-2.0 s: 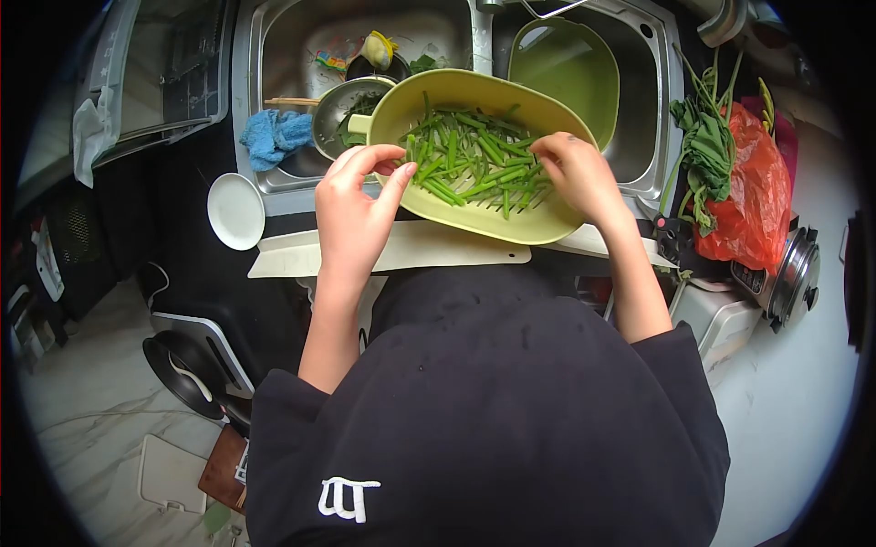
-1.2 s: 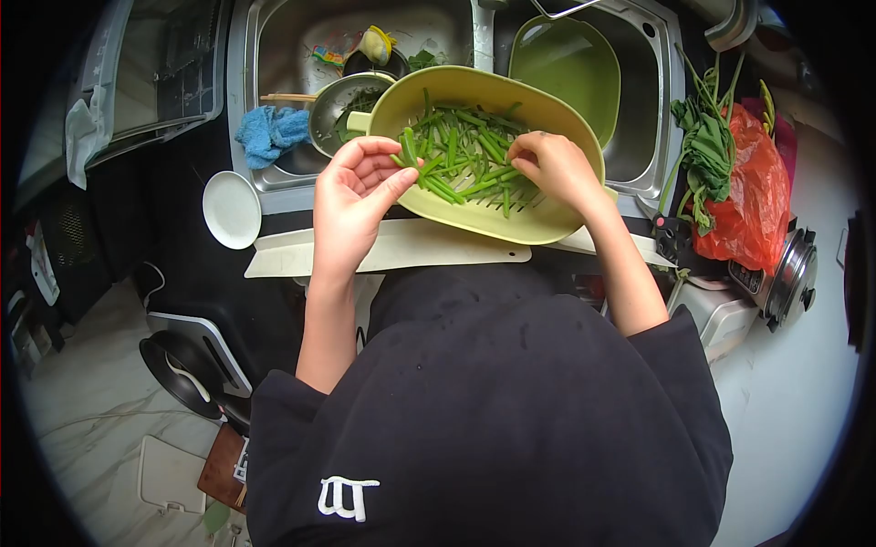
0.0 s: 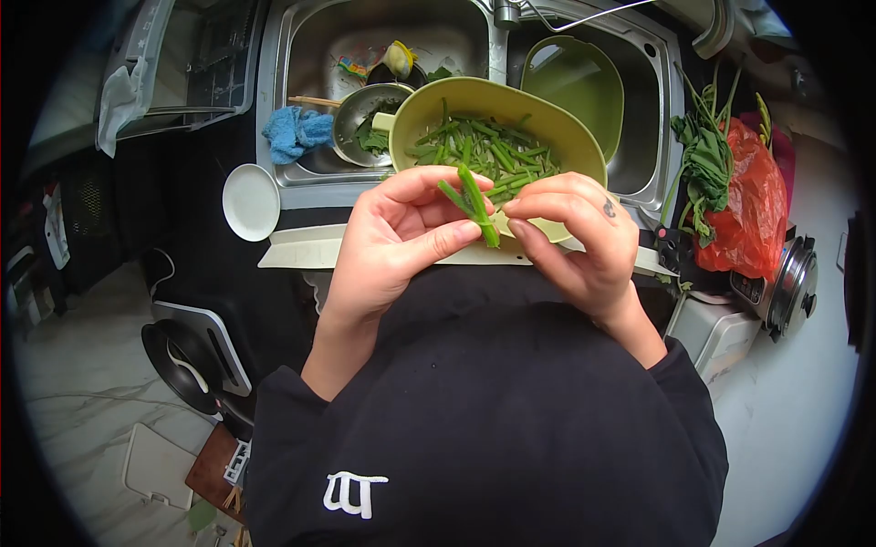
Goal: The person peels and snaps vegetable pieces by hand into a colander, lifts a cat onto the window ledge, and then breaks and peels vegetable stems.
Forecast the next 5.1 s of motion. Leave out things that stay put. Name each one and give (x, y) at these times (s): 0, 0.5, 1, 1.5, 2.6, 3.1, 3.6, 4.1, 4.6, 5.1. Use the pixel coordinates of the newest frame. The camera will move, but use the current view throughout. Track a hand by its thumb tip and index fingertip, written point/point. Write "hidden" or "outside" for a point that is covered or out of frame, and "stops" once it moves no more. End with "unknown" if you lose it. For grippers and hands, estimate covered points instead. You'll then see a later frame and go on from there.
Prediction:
green oval colander: (495, 159) (495, 159) (495, 159) (466, 169) (236, 185) (220, 185) stops
red plastic bag: (745, 205) (745, 205) (745, 205) (745, 205) (745, 205) (745, 205) (745, 205) (763, 213) (786, 229) (819, 246)
short green stem pieces: (474, 205) (434, 148) hidden hidden hidden hidden hidden hidden hidden hidden
left hand: (472, 233)/(472, 176) (435, 174)/(426, 146) (413, 176)/(376, 156) (406, 216)/(410, 199) (239, 249)/(252, 237) (216, 243)/(230, 233) (202, 242)/(226, 238) (477, 145)/(456, 125) (699, 181)/(686, 143) (709, 183)/(697, 148)
right hand: (512, 223)/(518, 207) (594, 163)/(587, 146) (562, 118)/(539, 95) (386, 47)/(377, 10) (578, 191)/(583, 169) (646, 229)/(655, 208) (746, 274)/(785, 258) (805, 256)/(807, 252) (843, 250)/(845, 247) unknown

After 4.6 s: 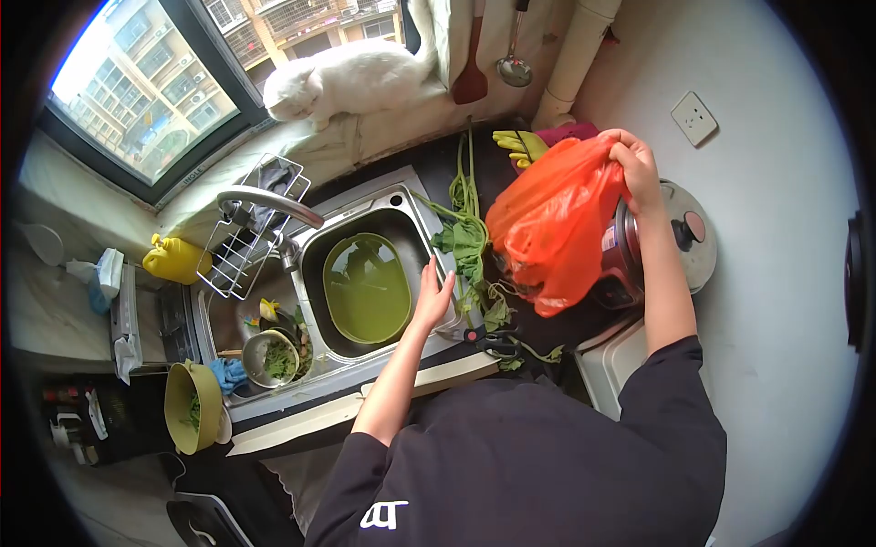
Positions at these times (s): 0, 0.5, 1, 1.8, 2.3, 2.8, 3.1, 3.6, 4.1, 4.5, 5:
red plastic bag: (556, 222) (626, 177) (588, 143) (598, 150) stops
black kitchen scissors: (493, 339) (493, 339) (493, 339) (518, 320) (582, 298) (581, 292) (578, 287) (579, 297) stops
thick branching vegetable stem: (463, 239) (463, 239) (463, 239) (463, 239) (463, 239) (463, 239) (463, 239) (463, 239) (463, 239) (501, 235) (494, 211)
long leafy vine stems: (482, 290) (482, 290) (493, 296) (542, 282) (541, 291) (541, 291) (541, 291) (541, 300) (542, 297) (505, 246) (505, 246)
left hand: (454, 276)/(432, 256) (468, 267)/(448, 249) (465, 315)/(455, 297) (535, 286)/(530, 278) (448, 299)/(449, 294) (195, 430)/(218, 422) (194, 436)/(216, 424) (183, 426)/(203, 422) (216, 403)/(215, 398) (298, 384)/(292, 369) (316, 398)/(311, 384)
right hand: (608, 147)/(601, 143) (700, 77)/(688, 74) (629, 106)/(635, 98) (529, 332)/(527, 313) (593, 319)/(586, 310) (578, 315)/(588, 305) (572, 319)/(585, 305) (554, 339)/(558, 328) (558, 326)/(561, 320) (534, 240)/(538, 232) (522, 202)/(525, 195)

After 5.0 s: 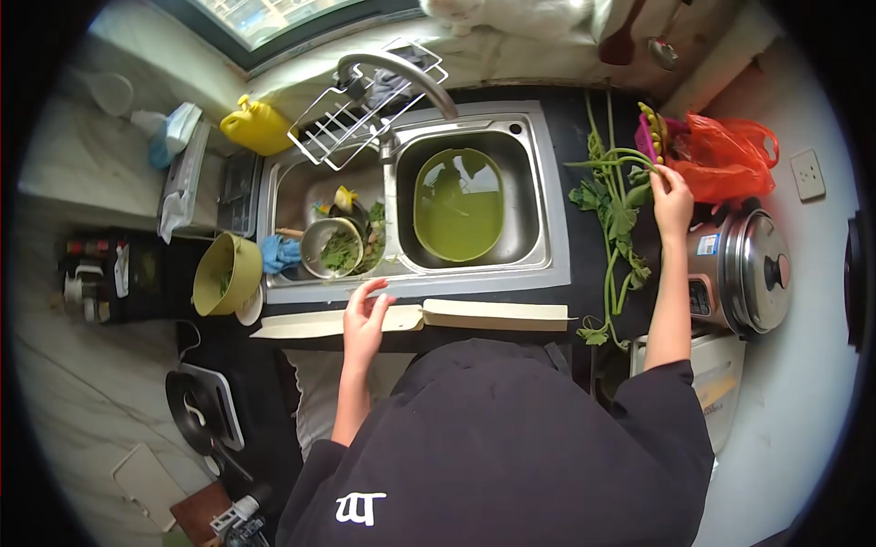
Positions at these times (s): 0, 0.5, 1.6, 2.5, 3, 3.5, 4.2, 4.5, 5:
thick branching vegetable stem: (623, 171) (414, 219) (273, 237) (283, 276) (280, 282) (265, 259) (276, 247) (287, 245) (295, 256)
left hand: (385, 297)/(384, 280) (364, 256)/(365, 239) (215, 261)/(227, 266) (227, 254)/(227, 267) (223, 255)/(216, 267) (203, 250)/(209, 245) (235, 267)/(243, 259) (252, 274)/(260, 274) (254, 275)/(263, 285)
right hand: (653, 173)/(656, 168) (388, 232)/(374, 210) (302, 199)/(303, 205) (242, 233)/(244, 232) (271, 212)/(274, 214) (257, 288)/(260, 277) (257, 253)/(240, 245) (271, 265)/(256, 254) (298, 244)/(298, 249)

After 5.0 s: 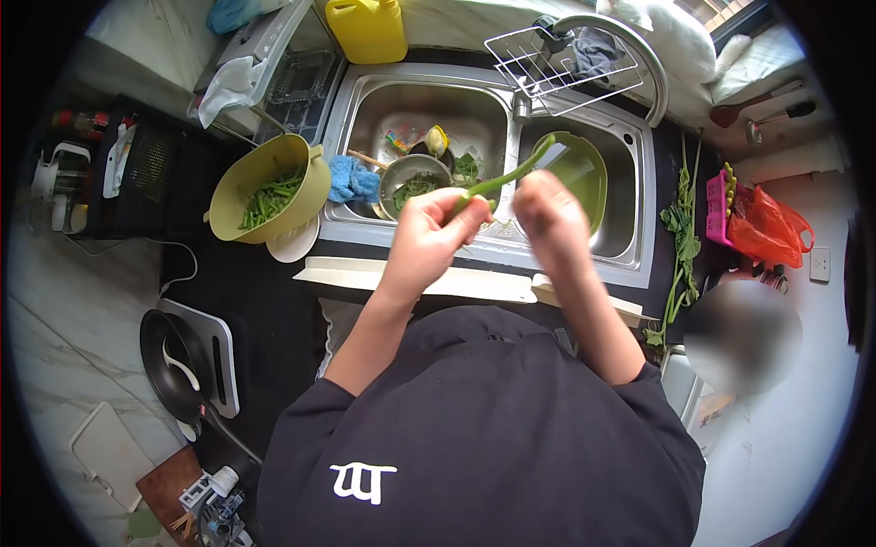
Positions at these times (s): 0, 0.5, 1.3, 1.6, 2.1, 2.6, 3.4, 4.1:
thick branching vegetable stem: (476, 191) (473, 202) (500, 233) (476, 259) (517, 309) (505, 183) (515, 201) (497, 193)
left hand: (483, 201)/(485, 220) (470, 212)/(467, 220) (485, 244)/(494, 247) (470, 262)/(475, 262) (504, 312)/(511, 308) (499, 191)/(513, 185) (521, 181)/(523, 168) (494, 200)/(500, 196)
right hand: (542, 183)/(537, 190) (523, 210)/(515, 198) (542, 210)/(540, 227) (571, 184)/(561, 184) (528, 307)/(529, 318) (565, 196)/(563, 199) (543, 187)/(542, 162) (542, 196)/(542, 191)

